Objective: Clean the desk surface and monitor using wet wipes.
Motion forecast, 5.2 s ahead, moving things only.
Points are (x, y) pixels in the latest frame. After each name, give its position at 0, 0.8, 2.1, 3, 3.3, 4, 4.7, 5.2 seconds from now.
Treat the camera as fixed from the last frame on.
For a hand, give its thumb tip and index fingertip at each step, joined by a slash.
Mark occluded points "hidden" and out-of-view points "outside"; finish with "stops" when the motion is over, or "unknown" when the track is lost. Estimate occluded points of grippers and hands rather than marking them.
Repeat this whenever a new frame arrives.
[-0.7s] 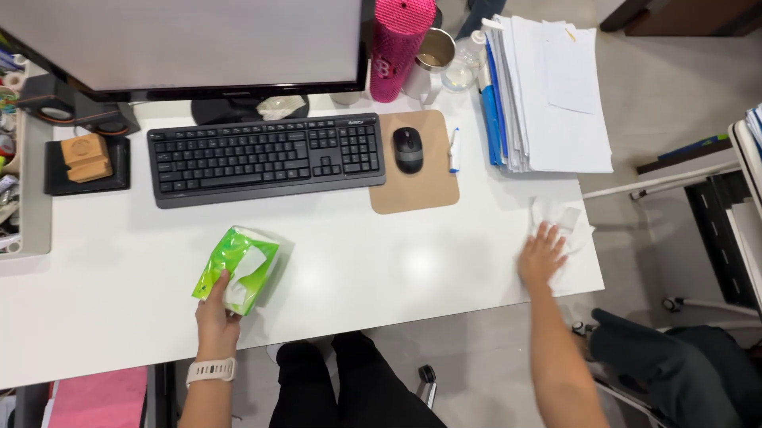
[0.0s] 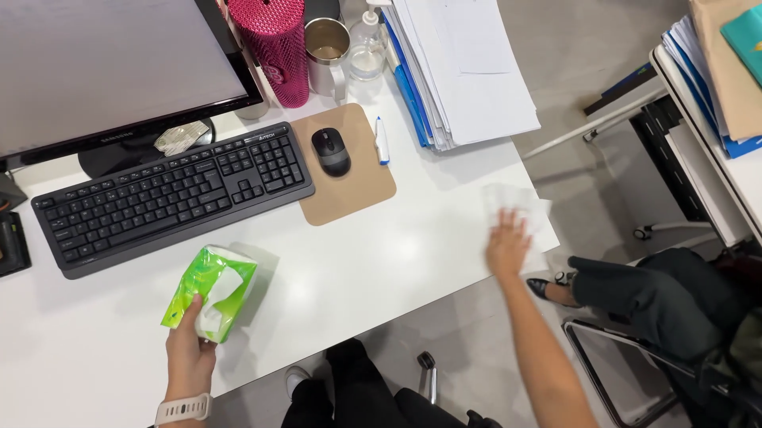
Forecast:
green wet wipes pack: (211, 292) (209, 331) (153, 322) stops
white wet wipe: (519, 218) (361, 261) outside outside outside outside outside outside
left hand: (196, 299)/(194, 295) (207, 326)/(207, 326) outside outside outside outside outside outside
right hand: (493, 228)/(503, 207) (359, 276)/(357, 259) outside outside outside outside outside outside

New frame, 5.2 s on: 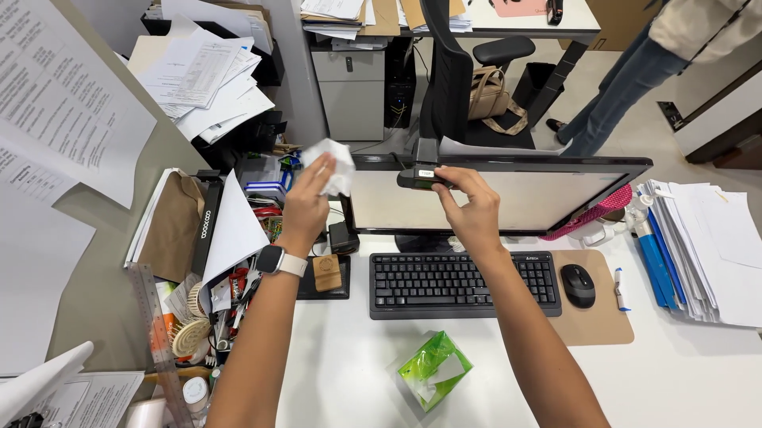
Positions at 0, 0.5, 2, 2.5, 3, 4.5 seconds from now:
white wet wipe: (329, 166) (419, 148) (349, 224) (417, 235) (528, 237) (447, 290)
left hand: (315, 189)/(337, 158) (407, 161)/(437, 154) (354, 227)/(353, 213) (403, 229)/(414, 223) (508, 232)/(513, 225) (421, 296)/(425, 279)
right hand: (435, 185)/(437, 168) (444, 190)/(447, 178) (522, 246)/(528, 227) (581, 295)/(572, 285) (647, 299)/(631, 290) (477, 291)/(450, 291)

